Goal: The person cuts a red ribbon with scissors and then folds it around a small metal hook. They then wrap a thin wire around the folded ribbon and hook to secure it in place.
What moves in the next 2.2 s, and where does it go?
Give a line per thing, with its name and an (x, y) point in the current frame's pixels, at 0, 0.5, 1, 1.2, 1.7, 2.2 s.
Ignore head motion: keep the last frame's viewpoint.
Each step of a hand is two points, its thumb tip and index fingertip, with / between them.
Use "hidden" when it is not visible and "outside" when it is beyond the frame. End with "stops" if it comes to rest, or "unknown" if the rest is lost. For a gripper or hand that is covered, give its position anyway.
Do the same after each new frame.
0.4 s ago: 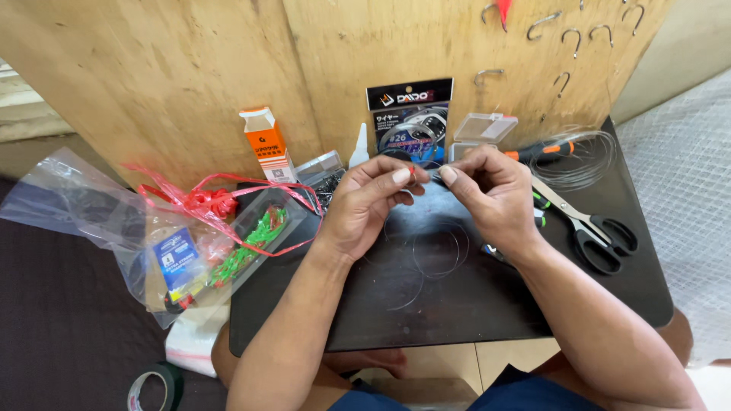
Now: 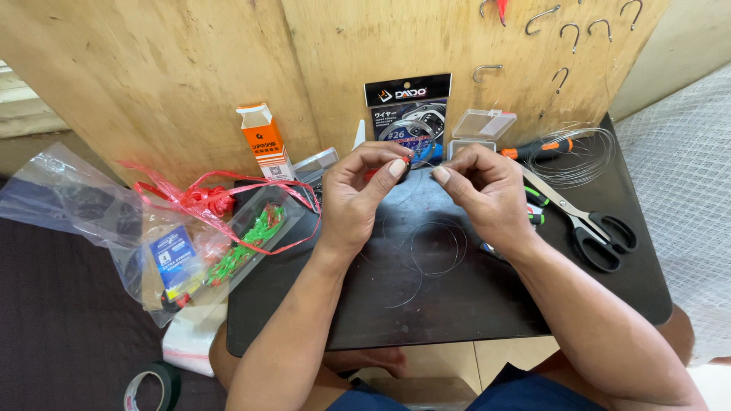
hook with folded red ribbon: (402, 164) (402, 165) (401, 168) (407, 173) (408, 181) (408, 180)
left hand: (402, 164)/(401, 161) (406, 165)/(405, 162) (408, 168)/(407, 162) (415, 173)/(415, 169) (423, 181)/(421, 178) (421, 180)/(419, 176)
right hand: (439, 170)/(442, 178) (438, 172)/(441, 177) (439, 170)/(442, 174) (431, 172)/(428, 168) (426, 179)/(426, 172) (420, 188)/(421, 176)

